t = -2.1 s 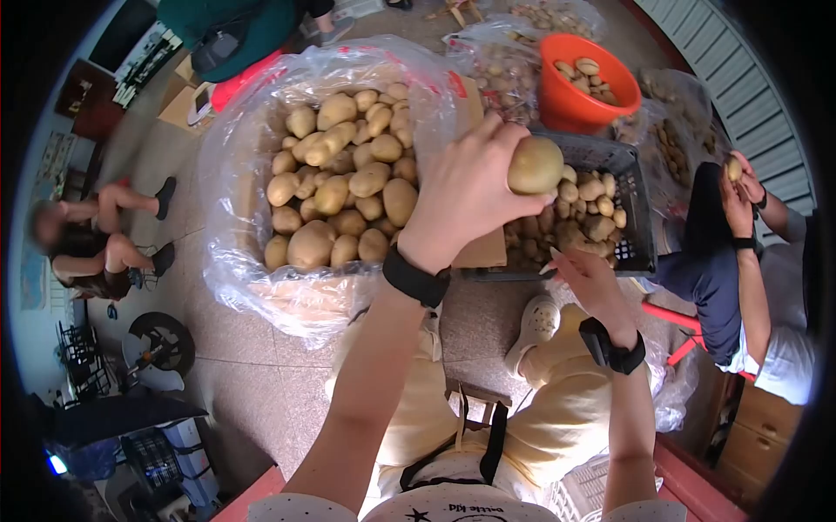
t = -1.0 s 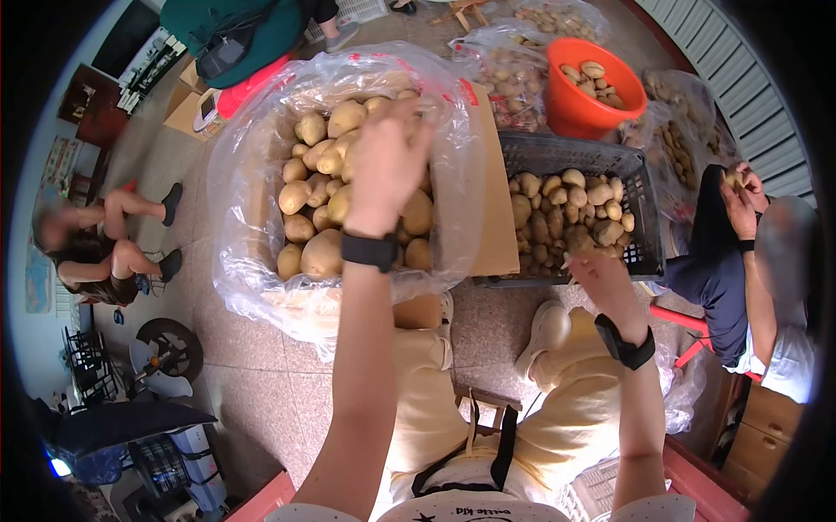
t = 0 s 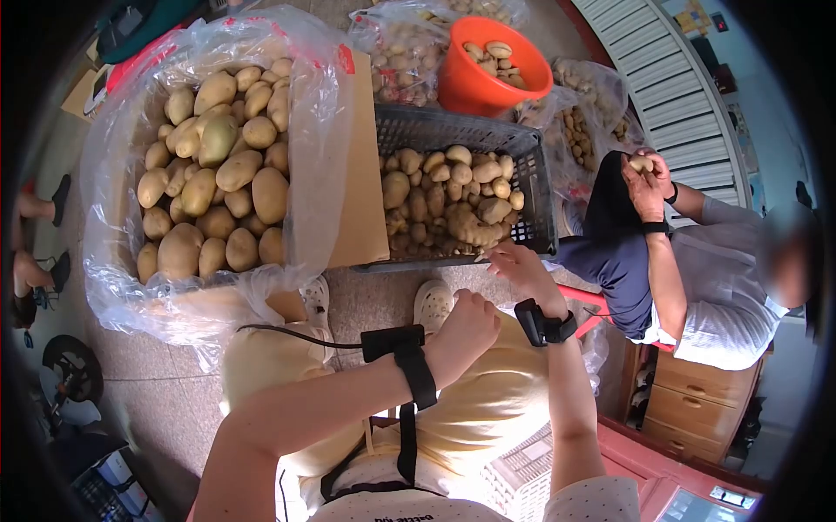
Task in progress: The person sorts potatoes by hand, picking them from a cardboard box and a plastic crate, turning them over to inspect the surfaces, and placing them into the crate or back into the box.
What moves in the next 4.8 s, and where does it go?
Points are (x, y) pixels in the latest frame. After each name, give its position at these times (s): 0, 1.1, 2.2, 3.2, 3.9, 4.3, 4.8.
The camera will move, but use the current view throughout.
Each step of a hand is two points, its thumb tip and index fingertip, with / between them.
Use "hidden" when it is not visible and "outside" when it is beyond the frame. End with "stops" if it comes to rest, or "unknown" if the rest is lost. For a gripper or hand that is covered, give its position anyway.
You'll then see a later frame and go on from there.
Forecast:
pale oval potato: hidden hidden hidden (444, 209) (458, 219) (475, 208) (488, 210)
left hand: (474, 330)/(475, 322) (455, 329)/(457, 309) (427, 303)/(427, 279) (397, 235)/(391, 202) (413, 212)/(418, 184) (453, 172)/(466, 155) (483, 181)/(481, 167)
right hand: (492, 253)/(490, 256) (432, 226)/(441, 229) (403, 223)/(414, 226) (449, 223)/(454, 231) (477, 233)/(448, 232) (502, 221)/(454, 229) (519, 212)/(446, 228)

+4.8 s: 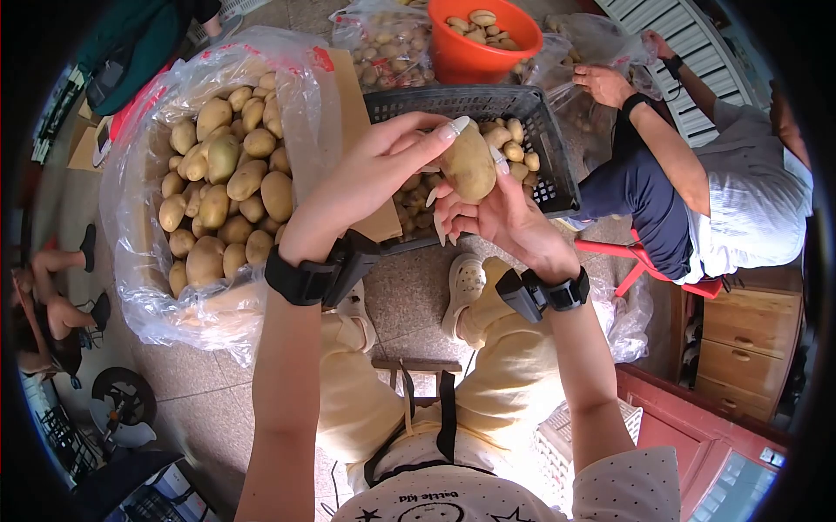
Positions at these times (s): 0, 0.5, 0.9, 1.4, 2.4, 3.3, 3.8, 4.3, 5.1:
pale oval potato: (468, 162) (460, 172) (478, 165) (456, 148) (290, 111) hidden hidden (193, 200) (193, 200)
left hand: (448, 132)/(454, 122) (438, 122)/(441, 137) (463, 118)/(498, 142) (466, 125)/(478, 135) (333, 106)/(301, 101) (195, 191)/(183, 191) (238, 186)/(264, 128) outside outside
right hand: (499, 157)/(433, 188) (487, 163)/(424, 203) (533, 153)/(449, 221) (493, 153)/(417, 213) (495, 148)/(451, 183) (456, 159)/(424, 199) (455, 187)/(447, 194) (442, 207)/(447, 217) (457, 206)/(459, 215)

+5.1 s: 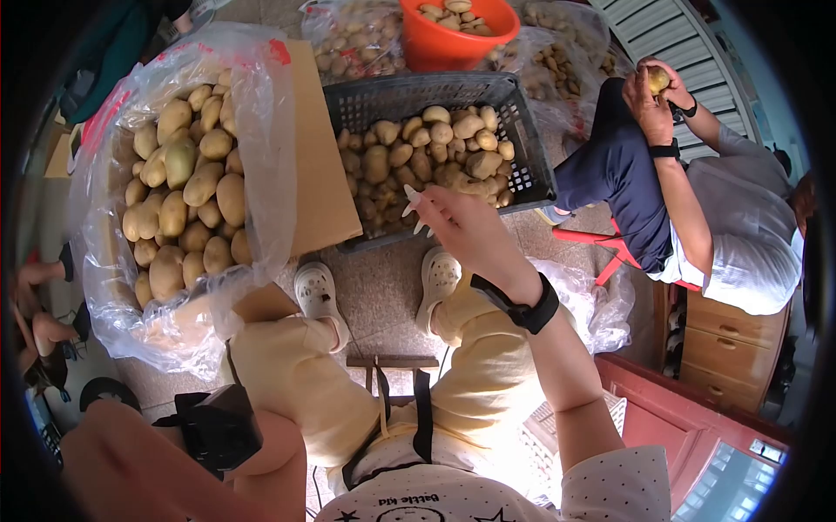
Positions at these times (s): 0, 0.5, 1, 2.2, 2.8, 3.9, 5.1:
right hand: (417, 204)/(421, 213) (416, 202)/(423, 212) (417, 196)/(423, 212) (447, 173)/(451, 189) (469, 166)/(473, 178) (453, 176)/(460, 178) (403, 157)/(406, 146)

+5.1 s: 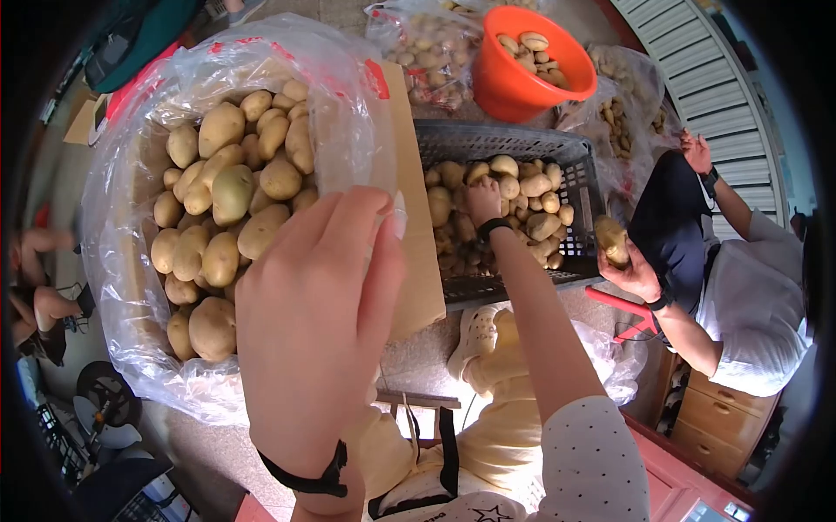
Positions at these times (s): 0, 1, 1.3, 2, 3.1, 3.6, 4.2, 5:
oblong tan potato: hidden (526, 300) (533, 292) (530, 312) (527, 301) (516, 298) (526, 313) (546, 324)
left hand: (385, 226)/(373, 205) (456, 287)/(442, 271) (490, 329)/(494, 295) (514, 363)/(557, 291) (541, 346)/(518, 293) (533, 339)/(492, 289) (538, 353)/(499, 316) (542, 361)/(525, 304)
right hand: (465, 204)/(469, 193) (559, 282)/(524, 280) (563, 272)/(519, 275) (557, 289)/(497, 302) (546, 306)/(506, 294) (589, 298)/(545, 267) (560, 326)/(502, 318) (596, 296)/(515, 282)

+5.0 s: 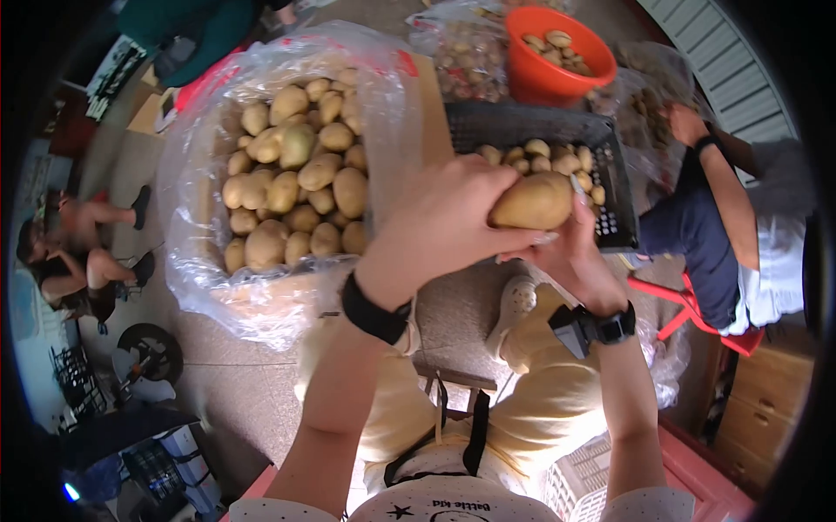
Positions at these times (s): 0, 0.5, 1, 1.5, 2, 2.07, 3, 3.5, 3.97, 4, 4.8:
oblong tan potato: (532, 205) (381, 118) (348, 109) (326, 104) (311, 101) stops
large tapered yellow potato: (565, 195) (565, 195) (565, 195) (565, 195) (565, 195) (565, 195) hidden hidden (516, 172) (517, 171) (527, 192)
left hand: (530, 236)/(510, 186) (405, 139)/(365, 131) (308, 102)/(283, 93) (355, 85)/(333, 60) (518, 165)/(500, 171) (518, 165)/(499, 171) (502, 131)/(467, 150) (497, 128)/(463, 152) (440, 121)/(420, 140) (437, 122)/(418, 138) (494, 139)/(489, 133)
right hand: (575, 183)/(509, 185) (570, 182)/(499, 215) (541, 176)/(481, 210) (604, 167)/(557, 165) (620, 180)/(602, 172) (607, 183)/(594, 179) (527, 181)/(544, 184) (512, 169)/(526, 176) (536, 171)/(538, 175) (538, 172)/(539, 174) (558, 184)/(512, 185)

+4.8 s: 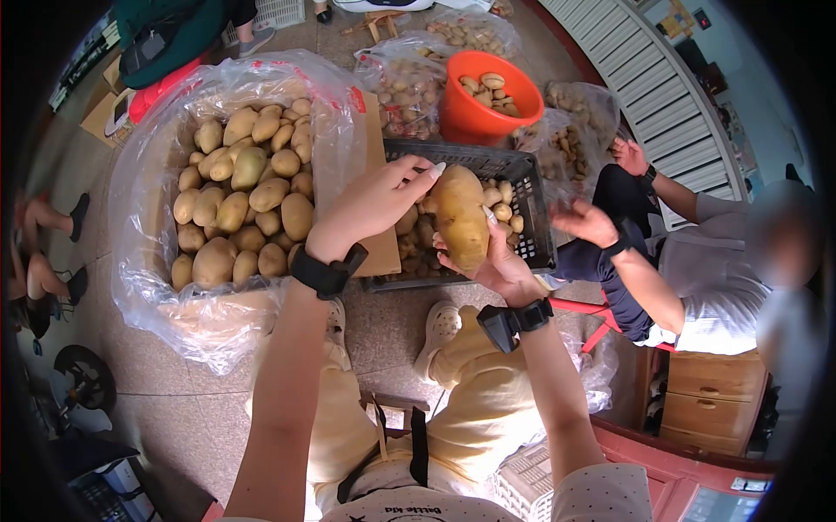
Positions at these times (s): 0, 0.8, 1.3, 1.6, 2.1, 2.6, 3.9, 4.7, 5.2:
large tapered yellow potato: (461, 217) (482, 219) (444, 221) (405, 201) (193, 141) hidden (211, 131) stops
left hand: (435, 174)/(428, 169) (465, 174)/(473, 196) (453, 176)/(450, 190) (405, 151)/(407, 172) (204, 93)/(208, 110) (228, 126)/(208, 104) (439, 139)/(441, 167) (398, 105)/(433, 149) (402, 111)/(435, 151)
right hand: (484, 212)/(444, 214) (509, 211)/(443, 218) (479, 205)/(427, 219) (505, 196)/(455, 211) (499, 198)/(455, 212) (507, 193)/(463, 204) (497, 227)/(495, 231) (453, 225)/(450, 207) (452, 218)/(459, 200)

